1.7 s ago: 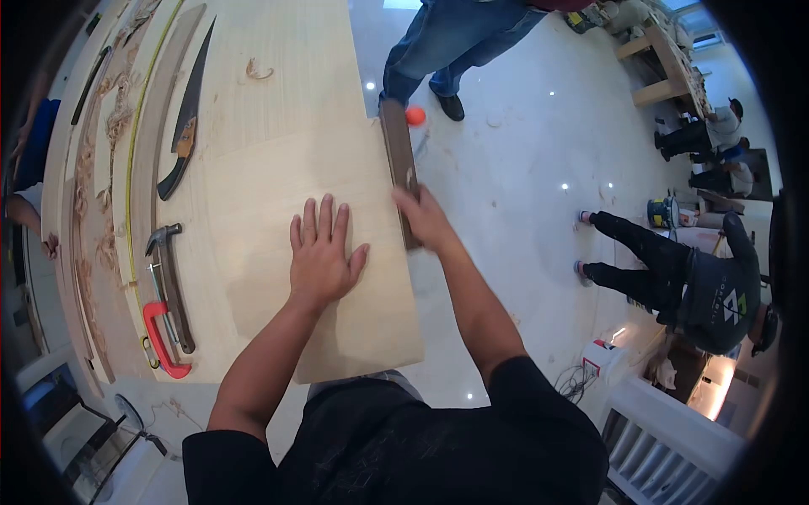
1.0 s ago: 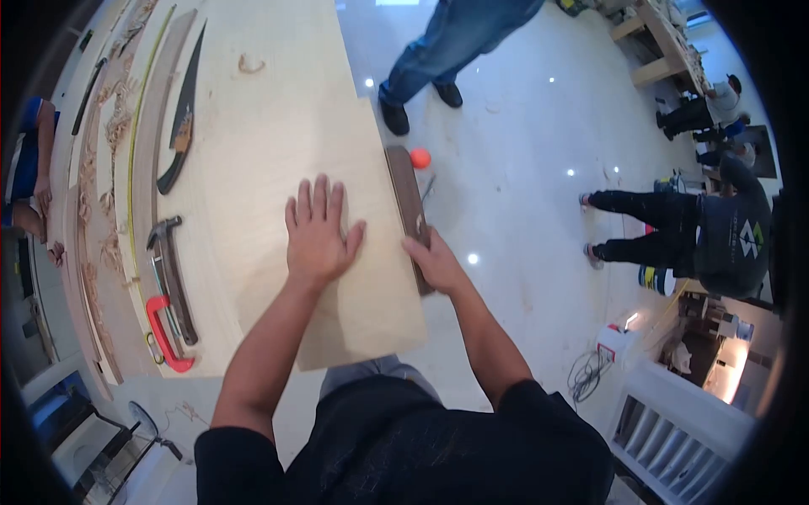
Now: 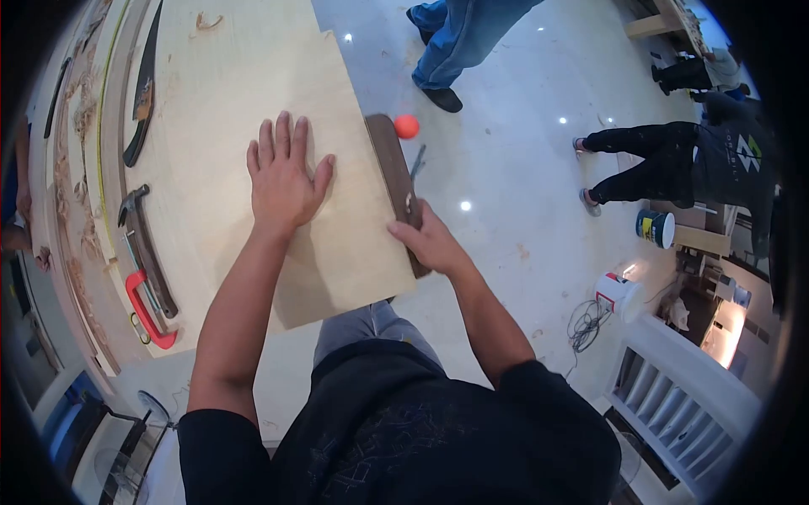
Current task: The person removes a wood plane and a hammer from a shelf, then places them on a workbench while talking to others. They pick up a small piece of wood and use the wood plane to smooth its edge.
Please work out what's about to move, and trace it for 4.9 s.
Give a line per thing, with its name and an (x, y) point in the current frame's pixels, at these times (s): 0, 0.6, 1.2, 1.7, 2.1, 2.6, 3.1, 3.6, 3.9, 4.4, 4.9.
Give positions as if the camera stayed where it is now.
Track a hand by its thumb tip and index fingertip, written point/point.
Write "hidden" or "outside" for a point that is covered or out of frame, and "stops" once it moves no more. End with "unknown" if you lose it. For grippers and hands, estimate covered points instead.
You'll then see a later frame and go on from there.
wooden hand plane with orange knob: (399, 192) (396, 180) (394, 174) (338, 22) (412, 233) (336, 9) (344, 28) (353, 47) (393, 158) (391, 148) (405, 204)
right hand: (385, 211)/(399, 190) (384, 200)/(392, 181) (391, 199)/(398, 183) (326, 40)/(336, 48) (401, 263)/(408, 241) (320, 21)/(327, 35) (328, 53)/(347, 53) (335, 68)/(352, 73) (376, 186)/(388, 169) (371, 173)/(388, 159) (386, 227)/(397, 208)

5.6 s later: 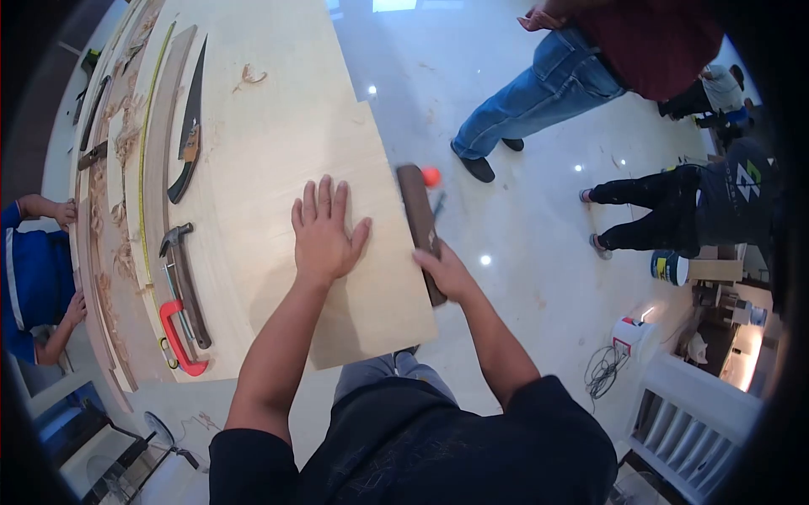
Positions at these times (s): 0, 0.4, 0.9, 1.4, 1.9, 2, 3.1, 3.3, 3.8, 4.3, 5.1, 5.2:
wooden hand plane with orange knob: (422, 232) (378, 101) (478, 360) (311, 389) (214, 329) (214, 324) (215, 342) stops
rectangular plywood panel: (350, 234) (350, 234) (350, 234) (350, 234) (329, 227) (333, 227) (111, 286) (109, 293) (120, 294) (128, 295) stops
left hand: (363, 221)/(340, 184) (363, 220)/(340, 182) (358, 223)/(334, 194) (353, 439)/(319, 410) (236, 370)/(234, 359) (237, 367)/(232, 356) (96, 393)/(84, 378) (122, 389)/(113, 371) (140, 380)/(112, 368) (146, 380)/(126, 367) (149, 377)/(133, 365) (151, 377)/(133, 366)
right hand: (416, 251)/(420, 240) (365, 111)/(369, 119) (467, 379)/(472, 363) (314, 429)/(304, 402) (396, 296)/(409, 280) (403, 294)/(416, 280) (120, 370)/(122, 353) (103, 368)/(106, 356) (88, 340)/(95, 327) (96, 269)/(104, 270) (122, 341)/(132, 335) (132, 361)/(142, 354)

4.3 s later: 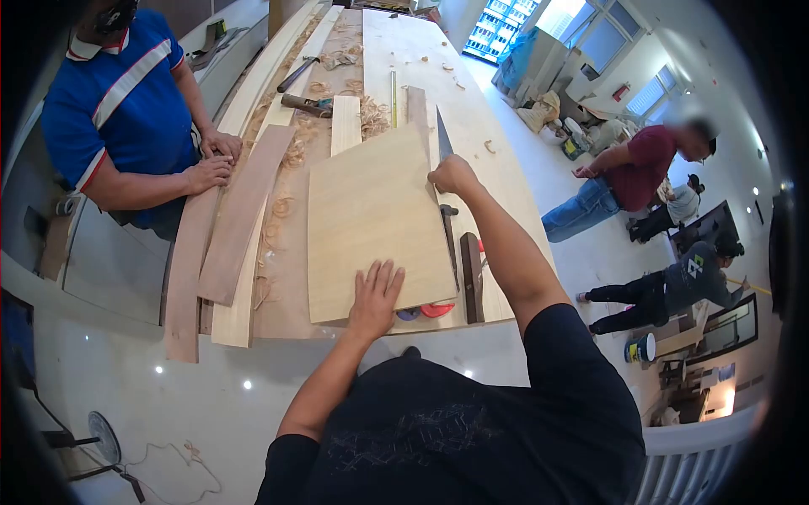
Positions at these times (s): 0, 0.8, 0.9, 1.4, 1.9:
rectangular plywood panel: (377, 225) (381, 229) (380, 229) (376, 211) (357, 217)
right hand: (435, 177)/(442, 183) (448, 236)/(459, 236) (452, 255)/(461, 254) (509, 330)/(518, 316) unknown

